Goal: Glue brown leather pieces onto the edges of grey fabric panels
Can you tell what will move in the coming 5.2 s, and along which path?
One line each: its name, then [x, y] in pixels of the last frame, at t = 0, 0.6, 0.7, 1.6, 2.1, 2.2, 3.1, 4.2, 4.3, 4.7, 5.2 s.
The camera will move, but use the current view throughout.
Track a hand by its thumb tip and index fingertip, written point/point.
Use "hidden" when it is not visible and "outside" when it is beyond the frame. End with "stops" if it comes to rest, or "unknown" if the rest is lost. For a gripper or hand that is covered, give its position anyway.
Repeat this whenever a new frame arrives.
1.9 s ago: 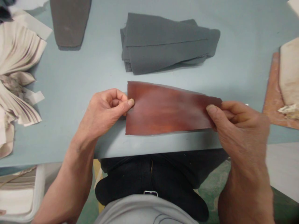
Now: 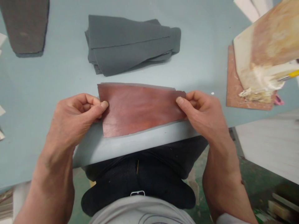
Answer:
left hand: [108, 105]/[101, 110] [107, 105]/[99, 109] [106, 105]/[98, 109] [107, 105]/[99, 109] [105, 106]/[101, 109] [105, 106]/[102, 110] [100, 107]/[100, 115] [100, 106]/[98, 114] [101, 106]/[98, 114] [100, 109]/[99, 118] [99, 112]/[97, 114]
right hand: [175, 98]/[183, 109] [176, 95]/[184, 108] [175, 96]/[185, 108] [177, 99]/[184, 108] [178, 100]/[184, 109] [178, 100]/[185, 109] [177, 101]/[181, 111] [183, 101]/[182, 111] [182, 101]/[182, 111] [177, 104]/[182, 113] [181, 106]/[182, 111]

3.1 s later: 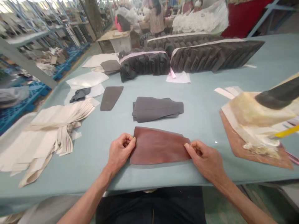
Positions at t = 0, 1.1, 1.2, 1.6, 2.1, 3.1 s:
brown leather piece: [160, 147] [153, 153] [154, 154] [162, 166] [169, 179] [163, 144]
right hand: [186, 143]/[192, 153] [189, 143]/[192, 152] [189, 143]/[193, 152] [187, 145]/[193, 155] [191, 148]/[192, 152] [188, 144]/[194, 152]

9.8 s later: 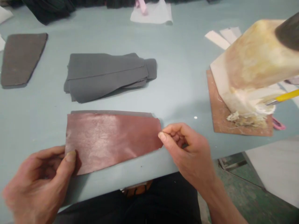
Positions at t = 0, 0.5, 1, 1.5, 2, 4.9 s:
brown leather piece: [112, 138] [115, 138] [115, 138] [115, 138] [115, 138] [91, 159]
right hand: [162, 133]/[162, 137] [156, 124]/[164, 139] [169, 132]/[171, 149] [157, 129]/[172, 148] [150, 121]/[166, 137] unknown

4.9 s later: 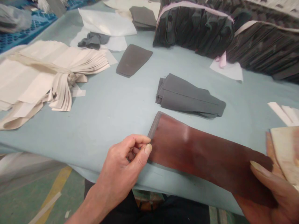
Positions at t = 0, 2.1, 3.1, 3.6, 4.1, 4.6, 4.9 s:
brown leather piece: [206, 156] [201, 132] [203, 136] [198, 148] [195, 148] stops
left hand: [149, 145]/[151, 145] [149, 109]/[152, 111] [150, 116]/[143, 127] [162, 127]/[150, 133] [169, 129]/[154, 134] [172, 133]/[155, 135] [172, 135]/[156, 134]

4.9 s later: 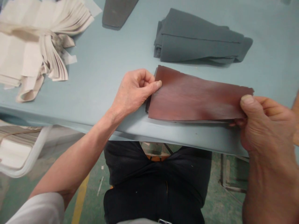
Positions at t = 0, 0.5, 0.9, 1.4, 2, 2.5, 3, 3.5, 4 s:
left hand: [169, 85]/[151, 87] [164, 85]/[152, 90] [166, 86]/[152, 90] [167, 86]/[153, 91] [167, 85]/[153, 90] [165, 86]/[154, 90] [162, 86]/[155, 91] stops
right hand: [239, 100]/[240, 106] [239, 100]/[240, 106] [238, 100]/[239, 105] [240, 102]/[242, 106] [240, 100]/[243, 107] stops

